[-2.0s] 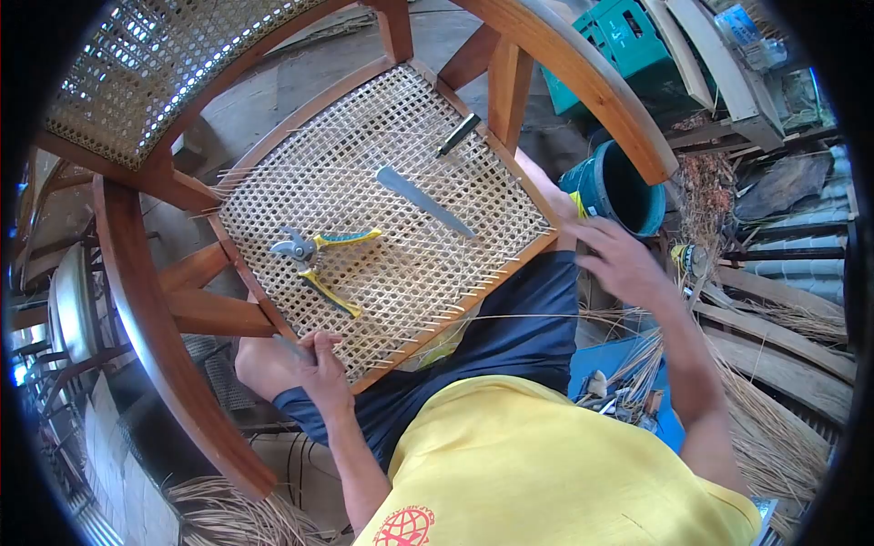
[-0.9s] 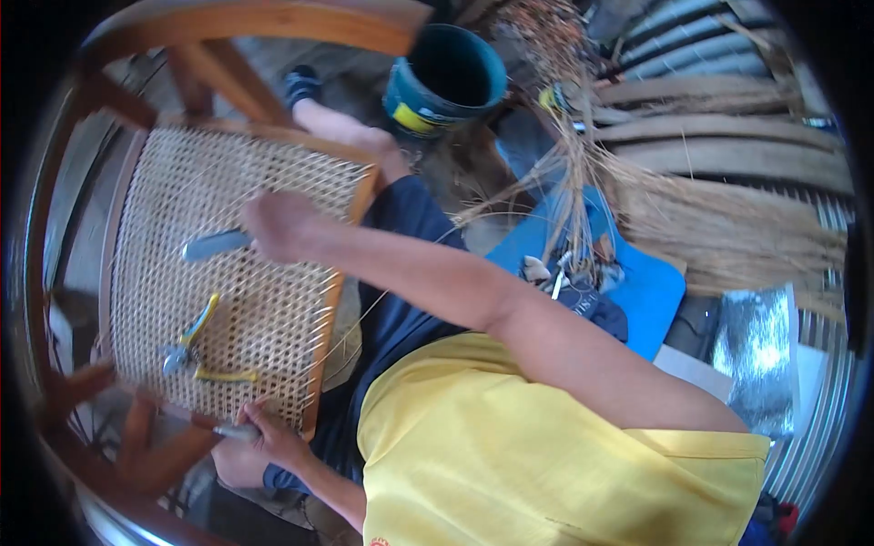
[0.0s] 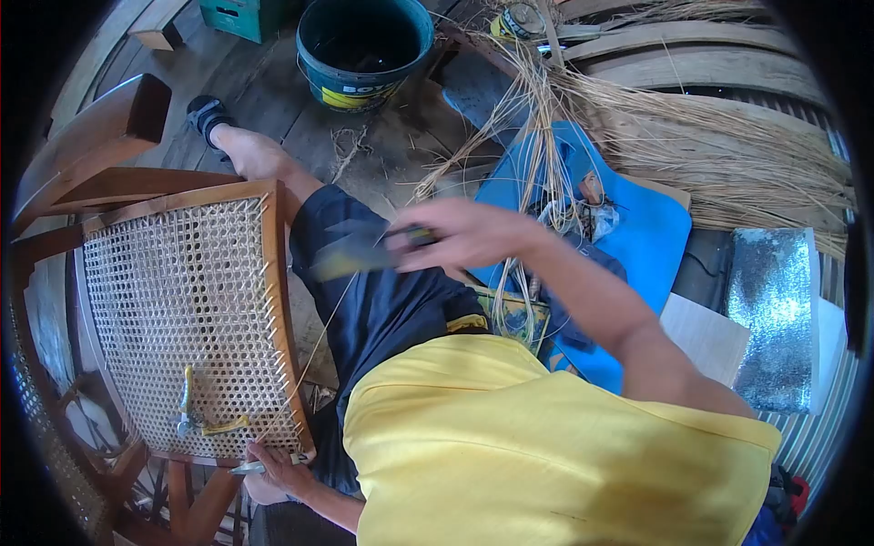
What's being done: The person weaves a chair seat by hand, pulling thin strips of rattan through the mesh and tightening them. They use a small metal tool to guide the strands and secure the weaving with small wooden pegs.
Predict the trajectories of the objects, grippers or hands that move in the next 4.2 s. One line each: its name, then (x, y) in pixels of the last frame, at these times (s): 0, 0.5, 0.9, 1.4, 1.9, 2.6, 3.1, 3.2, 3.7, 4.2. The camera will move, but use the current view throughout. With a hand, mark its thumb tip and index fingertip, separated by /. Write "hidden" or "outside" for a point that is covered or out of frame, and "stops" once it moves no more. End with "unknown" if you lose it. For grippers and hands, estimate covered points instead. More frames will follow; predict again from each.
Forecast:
flat steel blade: (358, 257) (443, 248) (508, 208) (535, 207) (517, 282) (535, 278) (551, 275) (551, 275) hidden hidden
black-handled awl: (407, 238) (476, 254) (532, 223) (551, 215) hidden hidden hidden hidden hidden hidden
yellow-handled pruning shears: (194, 416) (194, 416) (194, 416) (194, 416) (194, 416) (194, 416) (241, 405) (256, 396) (549, 262) (526, 305)
small off-white rubbing lump: hidden hidden hidden hidden hidden (221, 271) (256, 279) stops
small pointed metal weaving tool: (247, 468) (249, 470) (249, 469) (253, 468) (281, 458) (314, 467) (309, 451) (305, 450) (275, 443) (327, 468)
long thin rattan strand: (328, 325) (330, 318) (331, 314) (332, 319) (362, 352) (371, 369) (394, 321) (389, 355) (395, 300) (399, 353)
left hand: (247, 447)/(255, 443) (253, 446)/(255, 442) (252, 447)/(257, 441) (257, 446)/(264, 442) (285, 440)/(288, 435) (314, 456)/(315, 451) (317, 435)/(325, 431) (314, 432)/(323, 429) (282, 424)/(287, 418) (331, 452)/(336, 449)
right hand: (408, 270)/(404, 249) (465, 274)/(467, 264) (521, 229)/(526, 220) (548, 233)/(556, 223) (526, 281)/(528, 267) (231, 351)/(206, 342) (251, 388)/(248, 382) (286, 359)/(280, 360) (560, 278)/(554, 280) (507, 261)/(506, 258)

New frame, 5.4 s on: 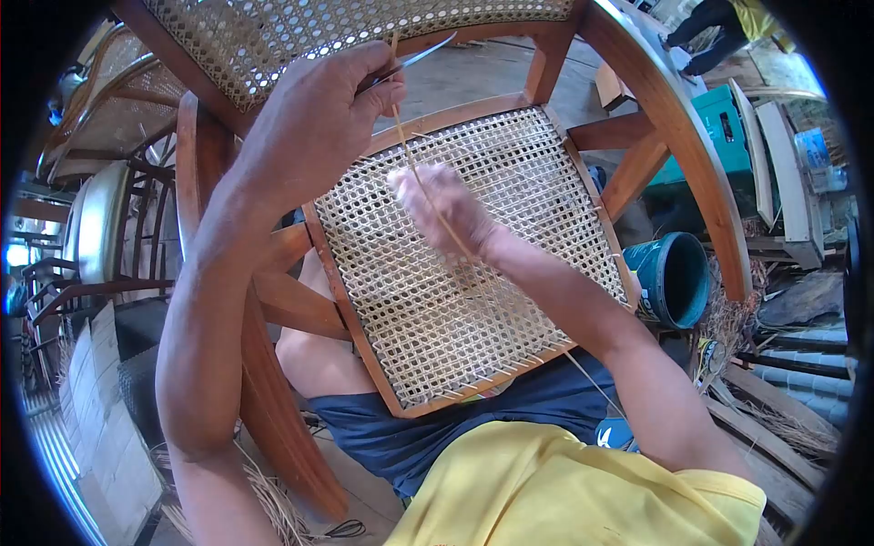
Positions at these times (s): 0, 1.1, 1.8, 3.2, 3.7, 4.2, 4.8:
small off-white rubbing lump: (404, 180) (494, 122) (472, 141) (587, 230) (593, 225) (597, 255) (531, 314)
small pointed metal weaving tool: (414, 59) (407, 92) (402, 89) (400, 136) (401, 143) hidden hidden
long thin rattan strand: (457, 240) (421, 199) (414, 193) (585, 363) (570, 353) (565, 344) (543, 334)
left hand: (397, 86)/(388, 86) (401, 107)/(378, 111) (397, 109)/(377, 114) (429, 148)/(407, 155) (429, 156)/(409, 161) (431, 164)/(413, 169) (435, 184)/(423, 181)
right hand: (417, 196)/(411, 182) (484, 148)/(485, 140) (487, 160)/(479, 145) (577, 254)/(600, 228) (579, 247)/(610, 223) (581, 274)/(610, 252) (540, 348)/(544, 319)

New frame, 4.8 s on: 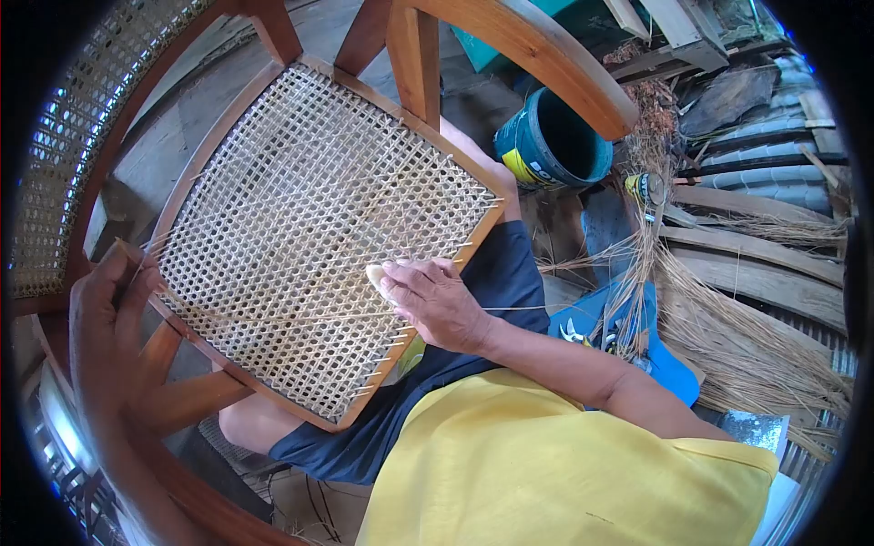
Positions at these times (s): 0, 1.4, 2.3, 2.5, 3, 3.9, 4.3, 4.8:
small off-white rubbing lump: (378, 277) (269, 94) (285, 241) (386, 219) (274, 253) (315, 108) (342, 103) (289, 86)
small pointed metal weaving tool: hidden (86, 231) hidden hidden hidden (80, 263) (86, 264) (95, 258)
long thin rattan strand: (362, 315) (295, 343) (351, 404) (359, 404) (387, 387) (375, 356) (389, 358) (387, 353)
left hand: (151, 270)/(146, 274) (85, 262)/(82, 272) (83, 272)/(84, 276) (97, 275)/(96, 283) (110, 259)/(107, 266) (94, 259)/(94, 262) (99, 259)/(98, 263) (104, 262)/(104, 267)
right hand: (407, 307)/(387, 279) (275, 111)/(275, 97) (311, 259)/(298, 246) (400, 245)/(386, 221) (302, 275)/(283, 265) (313, 129)/(320, 95) (350, 126)/(343, 98) (291, 109)/(291, 84)

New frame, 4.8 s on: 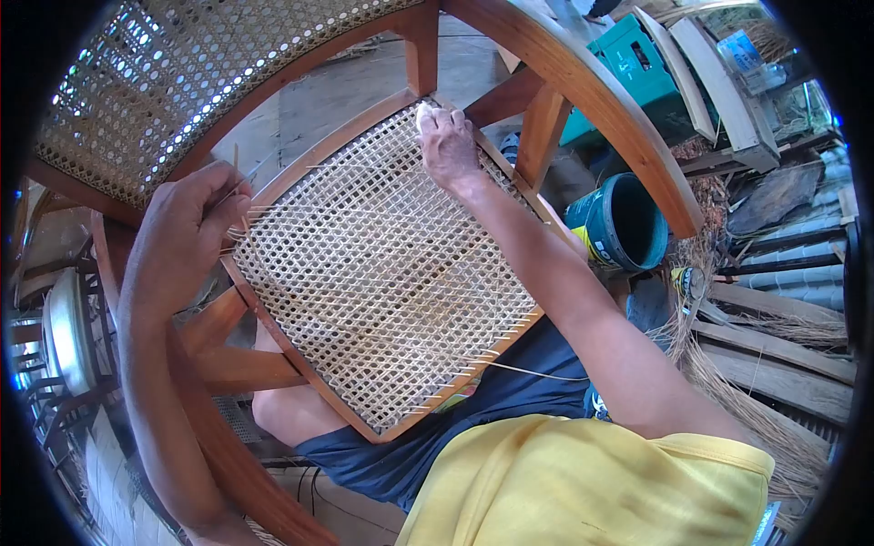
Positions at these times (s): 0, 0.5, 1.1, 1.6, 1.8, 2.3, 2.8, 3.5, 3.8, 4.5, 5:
small off-white rubbing lump: (425, 117) (344, 152) (295, 191) (423, 117) (442, 138) (472, 171) (300, 190) (517, 210) (476, 179) (421, 111) (262, 267)
small pointed metal weaving tool: (229, 191) (235, 167) (231, 158) (207, 182) (208, 192) (210, 199) (213, 199) (241, 194) (249, 194) (243, 177) (207, 183)
long thin rattan strand: (503, 366) (484, 375) (453, 397) (487, 384) (508, 382) (509, 379) (228, 190) (505, 377) (510, 377) (500, 382) (319, 338)
left hand: (240, 199)/(234, 205) (232, 186)/(225, 190) (226, 185)/(218, 192) (220, 185)/(211, 188) (227, 194)/(218, 198) (230, 199)/(221, 199) (230, 205)/(226, 204) (249, 207)/(240, 208) (249, 210)/(243, 209) (237, 203)/(225, 204) (219, 193)/(210, 200)
right hand: (422, 139)/(426, 117) (357, 168)/(353, 152) (305, 208)/(300, 194) (421, 137)/(424, 127) (452, 158)/(444, 143) (485, 193)/(474, 172) (303, 202)/(307, 199) (519, 234)/(520, 205) (481, 203)/(475, 177) (421, 130)/(424, 111) (284, 284)/(274, 271)

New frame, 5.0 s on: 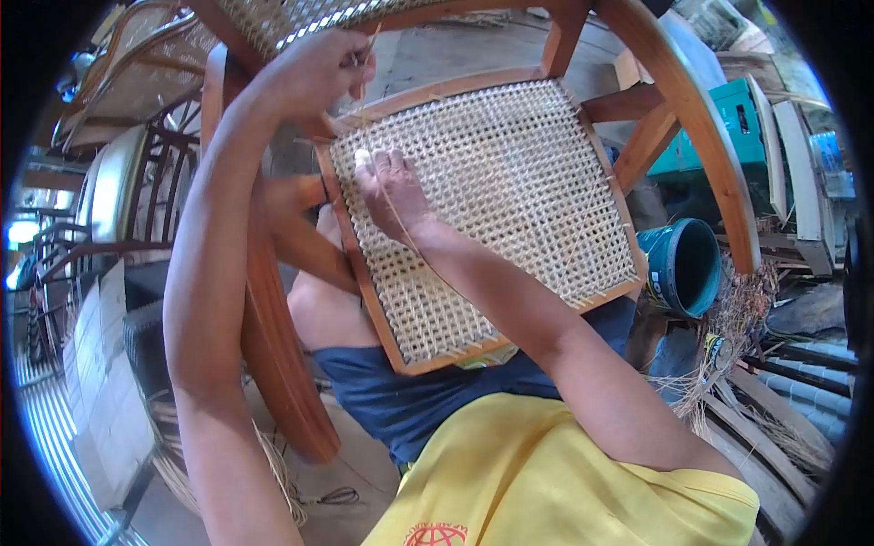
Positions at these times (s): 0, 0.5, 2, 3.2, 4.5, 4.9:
small off-white rubbing lump: (363, 162) (483, 277) hidden hidden hidden hidden
small pointed metal weaving tool: (361, 57) hidden (57, 357) (495, 265) (579, 315) (575, 316)
long thin rattan strand: (407, 235) (447, 348) (592, 329) (630, 305) (643, 349) (637, 349)
left hand: (370, 69)/(356, 73) (385, 79)/(376, 83) (145, 298)/(150, 279) (531, 268)/(530, 269) (602, 329)/(604, 339) (598, 327)/(599, 335)
right hand: (378, 185)/(373, 170) (475, 314)/(469, 294) (649, 399)/(656, 384) (726, 323)/(735, 298) (683, 370)/(680, 369) (675, 365)/(672, 360)

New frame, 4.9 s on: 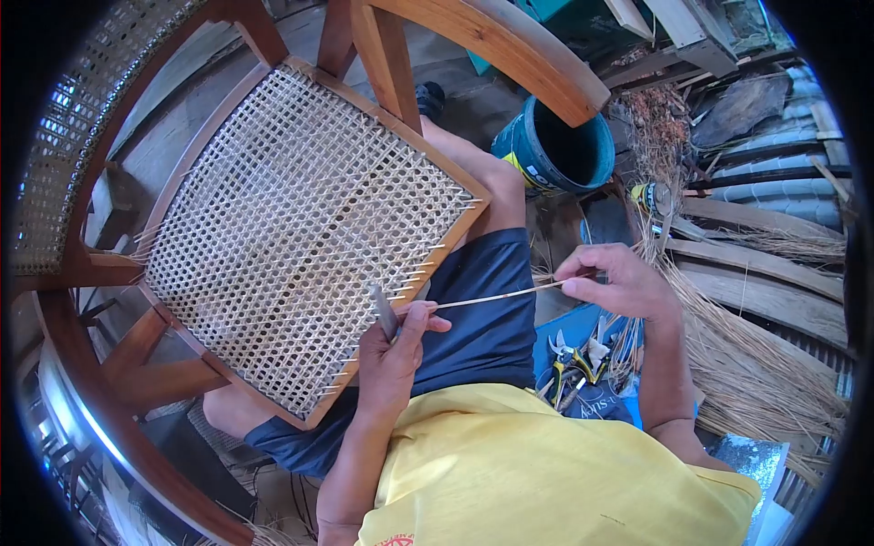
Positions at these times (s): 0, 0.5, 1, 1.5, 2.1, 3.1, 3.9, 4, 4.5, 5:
small pointed metal weaving tool: (384, 311) (389, 275) (334, 227) (374, 170) (390, 157) hidden hidden (379, 163) (368, 171) hidden
long thin rattan strand: (494, 298) (438, 263) (426, 176) (404, 146) (406, 146) (346, 116) (401, 139) (402, 138) (375, 156) (316, 155)
left hand: (418, 307)/(434, 310) (430, 271)/(428, 268) (343, 220)/(345, 230) (363, 167)/(352, 178) (385, 159)/(367, 162) (319, 116)/(297, 135) (354, 156)/(351, 157) (360, 156)/(357, 158) (361, 143)/(362, 165) (265, 169)/(239, 196)
right hand: (565, 286)/(561, 278) (451, 277)/(448, 267) (540, 134)/(534, 124) (431, 138)/(425, 139) (424, 138)/(423, 137) (373, 118)/(369, 129) (414, 119)/(419, 117) (413, 120)/(417, 119) (389, 148)/(396, 143) (378, 146)/(380, 139)

